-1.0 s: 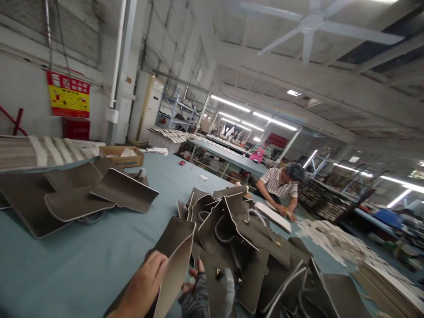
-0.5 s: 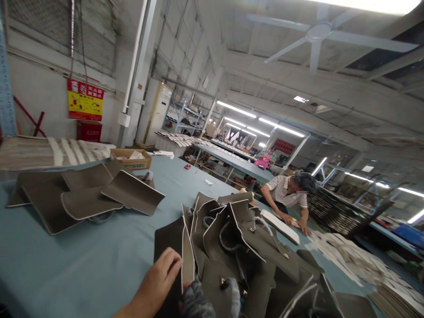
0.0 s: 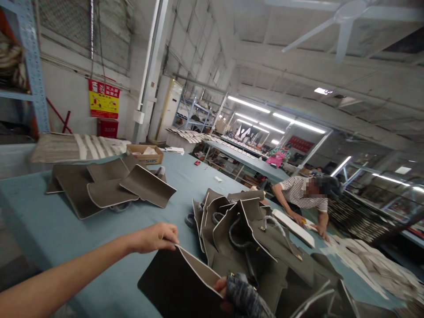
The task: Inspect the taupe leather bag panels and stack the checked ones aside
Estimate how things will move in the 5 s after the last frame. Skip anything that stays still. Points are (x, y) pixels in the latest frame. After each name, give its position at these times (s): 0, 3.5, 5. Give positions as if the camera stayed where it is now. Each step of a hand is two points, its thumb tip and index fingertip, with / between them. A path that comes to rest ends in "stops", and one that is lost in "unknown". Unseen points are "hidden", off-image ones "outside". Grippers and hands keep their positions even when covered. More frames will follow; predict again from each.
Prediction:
taupe leather bag panel: (180, 284) (171, 167) (171, 167)
taupe leather bag panel: hidden (230, 292) (200, 293)
left hand: (179, 249)/(179, 254) (184, 237)/(182, 236) outside/(204, 311)

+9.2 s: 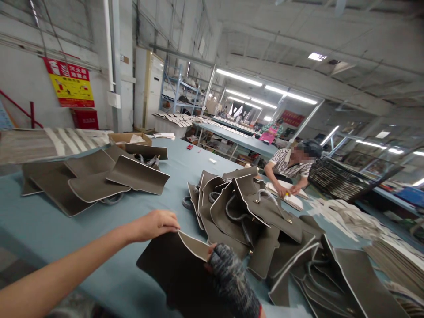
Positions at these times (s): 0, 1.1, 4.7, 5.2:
taupe leather bag panel: (178, 274) (182, 271) (145, 156) (145, 156)
left hand: (179, 231)/(181, 234) (186, 247)/(180, 256) (207, 275)/(210, 251) (188, 248)/(188, 238)
right hand: (211, 259)/(207, 254) (215, 248)/(214, 244) unknown

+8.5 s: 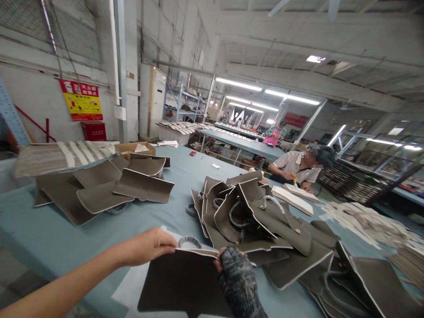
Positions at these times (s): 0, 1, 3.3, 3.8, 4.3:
taupe leather bag panel: (182, 281) (188, 291) hidden (86, 172) (69, 186)
left hand: (178, 250)/(180, 260) (189, 264)/(190, 273) unknown
right hand: (220, 256)/(219, 255) (214, 270)/(213, 264) unknown

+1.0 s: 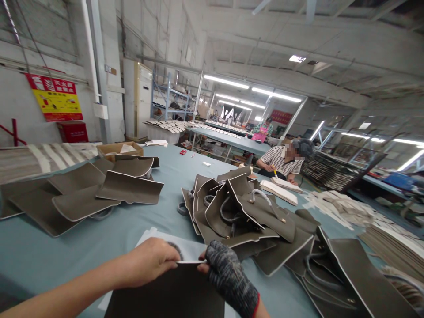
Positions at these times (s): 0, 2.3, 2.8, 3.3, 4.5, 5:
taupe leather bag panel: (169, 292) hidden (56, 178) (37, 194) stops
taupe leather bag panel: (220, 217) (220, 217) (219, 213) hidden (170, 266) (160, 265)

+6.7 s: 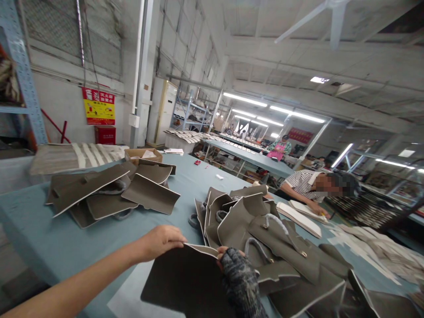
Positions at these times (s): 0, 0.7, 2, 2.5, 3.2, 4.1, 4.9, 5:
taupe leather bag panel: (185, 281) (186, 286) (194, 258) (185, 176) (190, 177) stops
taupe leather bag panel: (235, 225) (235, 225) (235, 225) (238, 216) (220, 218) (196, 261) (189, 268) (193, 270)
left hand: (185, 243)/(190, 247) (192, 257)/(191, 266) (188, 234)/(179, 236) (185, 200)/(180, 202) (199, 218)/(201, 229) (178, 292)/(189, 282) (203, 261)/(192, 274) (201, 259)/(190, 271)
right hand: (224, 259)/(216, 256) (218, 263)/(213, 258) (236, 243)/(233, 236) (224, 235)/(225, 230) (211, 235)/(210, 225) (218, 258)/(216, 270) (211, 262)/(210, 270) (216, 259)/(214, 264)

